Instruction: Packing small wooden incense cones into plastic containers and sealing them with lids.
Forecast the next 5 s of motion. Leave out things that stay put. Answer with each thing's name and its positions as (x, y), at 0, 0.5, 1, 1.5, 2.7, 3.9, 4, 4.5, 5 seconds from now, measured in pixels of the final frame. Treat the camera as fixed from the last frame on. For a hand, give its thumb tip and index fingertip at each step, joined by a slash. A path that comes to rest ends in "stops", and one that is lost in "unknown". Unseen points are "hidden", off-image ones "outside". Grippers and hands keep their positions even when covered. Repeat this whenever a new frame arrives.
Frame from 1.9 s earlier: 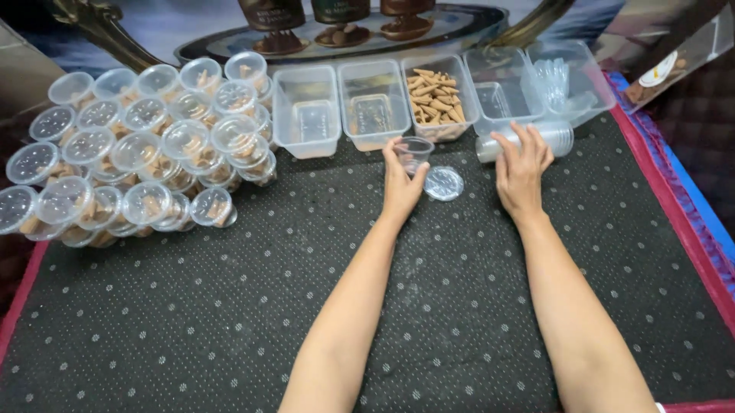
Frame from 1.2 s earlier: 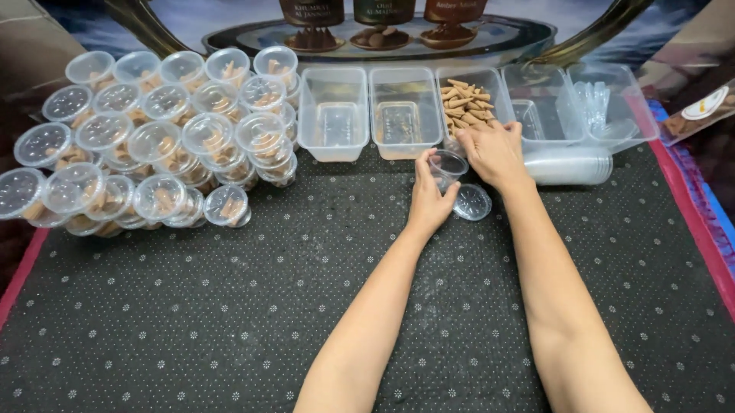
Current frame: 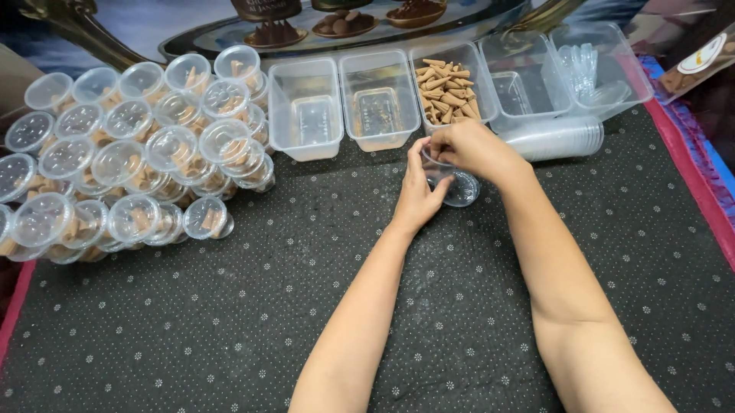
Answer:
small clear plastic cup: (439, 165) (425, 157) (425, 158) (428, 156) stops
small brown incense cone: (434, 154) (427, 166) (426, 166) (430, 164) (431, 166) (432, 160) (432, 159) hidden hidden
left hand: (454, 179)/(430, 137) (444, 170)/(413, 135) (443, 173)/(411, 142) (444, 169)/(411, 135) (445, 174)/(413, 134) (449, 172)/(421, 134) stops
right hand: (441, 160)/(440, 160) (448, 109)/(450, 114) (438, 115)/(451, 129) (454, 109)/(456, 108) (449, 108)/(458, 121) (461, 113)/(455, 106) (470, 104)/(461, 102) (436, 153)/(431, 149) (437, 155)/(430, 152)

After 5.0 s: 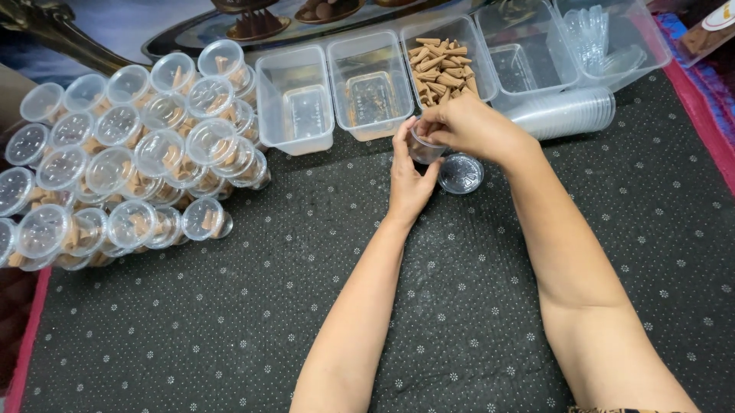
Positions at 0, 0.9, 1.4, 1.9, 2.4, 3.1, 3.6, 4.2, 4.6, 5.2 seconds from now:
small clear plastic cup: (427, 143) (426, 142) (436, 145) (438, 146) (436, 145) (439, 146) (437, 141) (442, 148) (441, 143) (435, 145)
left hand: (444, 159)/(412, 115) (446, 161)/(413, 115) (454, 169)/(420, 112) (456, 170)/(424, 114) (451, 169)/(425, 116) (452, 168)/(430, 114) (453, 164)/(423, 111) (458, 171)/(423, 116) (456, 164)/(422, 115) (453, 164)/(423, 115)
right hand: (432, 141)/(424, 138) (434, 129)/(421, 122) (433, 154)/(428, 151) (439, 150)/(431, 152) (441, 150)/(438, 150) (444, 155)/(442, 153) (449, 128)/(439, 130) (441, 140)/(442, 136) (465, 103)/(450, 90) (439, 142)/(431, 140)

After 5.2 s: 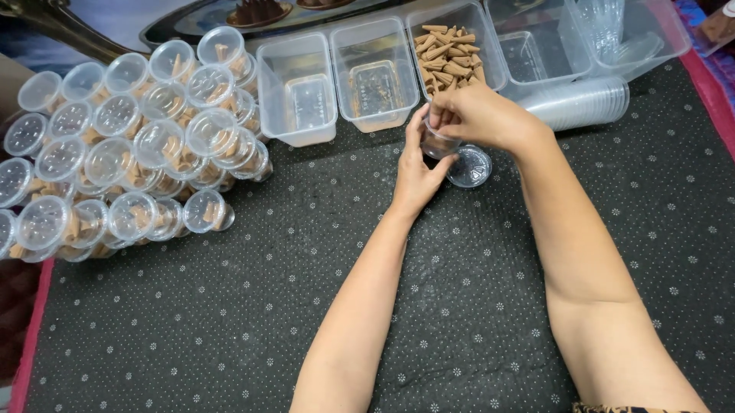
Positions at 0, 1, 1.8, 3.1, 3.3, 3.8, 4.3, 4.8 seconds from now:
small clear plastic cup: (440, 137) (435, 135) (433, 136) (429, 137) (423, 136) (414, 137) (420, 206) (433, 233)
round clear plastic lid: (470, 166) (470, 166) (470, 166) (470, 166) (470, 166) (467, 164) (486, 193) (438, 231)
left hand: (458, 157)/(428, 105) (446, 155)/(422, 117) (445, 154)/(418, 129) (449, 153)/(413, 118) (443, 152)/(406, 121) (436, 153)/(398, 126) (434, 226)/(400, 180) (451, 251)/(414, 200)
right hand: (444, 134)/(436, 132) (435, 87)/(457, 117) (435, 88)/(447, 99) (425, 129)/(431, 122) (458, 128)/(460, 128) (461, 183)/(459, 169) (497, 180)/(502, 156) (445, 217)/(439, 199)

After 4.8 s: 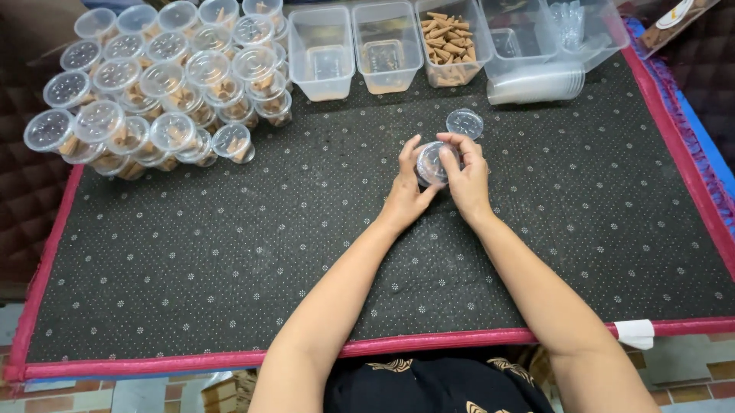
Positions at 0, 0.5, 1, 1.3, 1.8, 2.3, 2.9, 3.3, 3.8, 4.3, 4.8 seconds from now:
round clear plastic lid: (436, 162) (446, 162) (446, 163) (443, 163) (440, 165) (439, 172) (431, 180) (427, 177) (426, 175) (428, 168) (431, 169)
left hand: (445, 186)/(419, 136) (448, 188)/(438, 157) (443, 183)/(440, 155) (444, 181)/(440, 155) (438, 173)/(437, 154) (443, 180)/(438, 152) (443, 174)/(435, 164) (432, 162)/(434, 161) (431, 161)/(432, 156) (438, 166)/(429, 147) (434, 159)/(433, 151)
right hand: (443, 151)/(439, 136) (451, 151)/(445, 137) (459, 151)/(452, 141) (453, 158)/(454, 147) (453, 156)/(449, 150) (452, 164)/(453, 155) (449, 177)/(446, 180) (444, 173)/(442, 182) (442, 176)/(444, 179) (442, 172)/(444, 177) (449, 162)/(455, 156)

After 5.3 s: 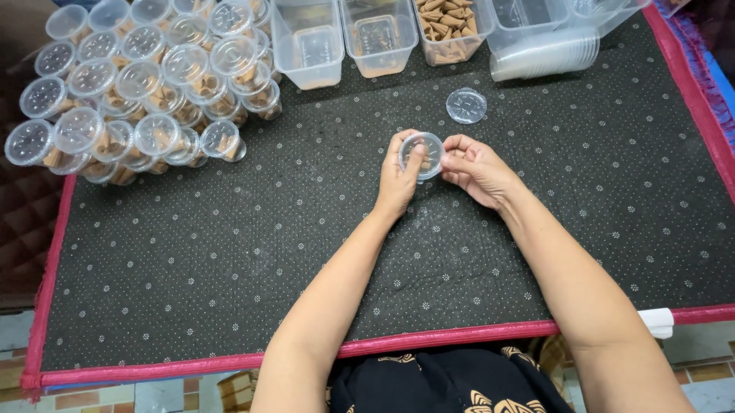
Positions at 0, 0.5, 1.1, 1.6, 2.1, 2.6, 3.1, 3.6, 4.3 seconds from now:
small clear plastic cup: (421, 157) (427, 166) (433, 160) (428, 170) (433, 157) (434, 151) (429, 154) (430, 159) (436, 144)
round clear plastic lid: (421, 155) (427, 165) (434, 159) (428, 170) (434, 156) (434, 149) (429, 152) (430, 158) (436, 142)
left hand: (422, 142)/(421, 132) (429, 148)/(433, 144) (428, 148)/(428, 138) (431, 149)/(434, 152) (425, 148)/(410, 129) (412, 142)/(404, 111) (406, 139)/(420, 123) (409, 142)/(417, 126) (424, 151)/(412, 133)
right hand: (439, 160)/(442, 145) (441, 151)/(442, 141) (447, 151)/(447, 134) (444, 164)/(441, 145) (447, 143)/(441, 122) (447, 139)/(438, 120) (440, 151)/(433, 120) (445, 144)/(428, 127) (453, 134)/(441, 115)

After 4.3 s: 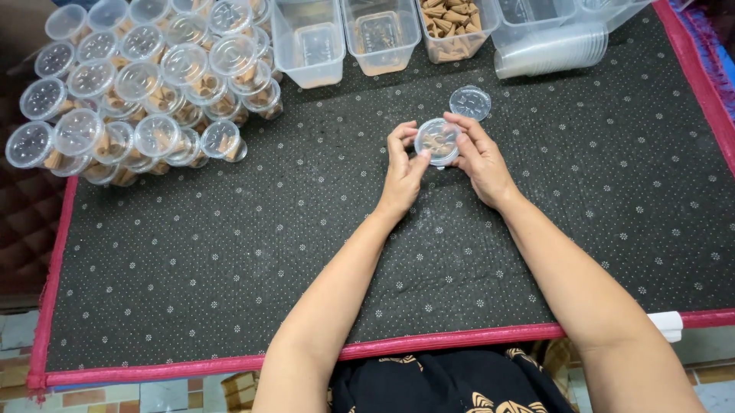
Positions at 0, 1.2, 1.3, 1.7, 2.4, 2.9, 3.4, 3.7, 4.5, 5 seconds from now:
small clear plastic cup: (439, 143) (437, 153) (435, 156) (437, 149) (429, 152) (401, 168) (356, 152) (372, 140) (367, 144) (375, 141)
round clear plastic lid: (439, 141) (437, 152) (435, 156) (437, 148) (429, 150) (401, 167) (356, 151) (372, 139) (367, 143) (375, 140)
left hand: (426, 150)/(415, 132) (415, 142)/(419, 129) (413, 140)/(422, 127) (415, 143)/(418, 132) (407, 143)/(414, 125) (378, 151)/(393, 139) (338, 152)/(340, 128) (357, 154)/(337, 132) (347, 149)/(348, 134) (362, 154)/(338, 140)
right hand: (456, 133)/(445, 113) (454, 137)/(436, 123) (450, 140)/(432, 126) (457, 137)/(439, 116) (446, 144)/(434, 122) (414, 151)/(399, 134) (368, 139)/(354, 122) (385, 128)/(374, 110) (383, 130)/(369, 117) (382, 133)/(377, 113)

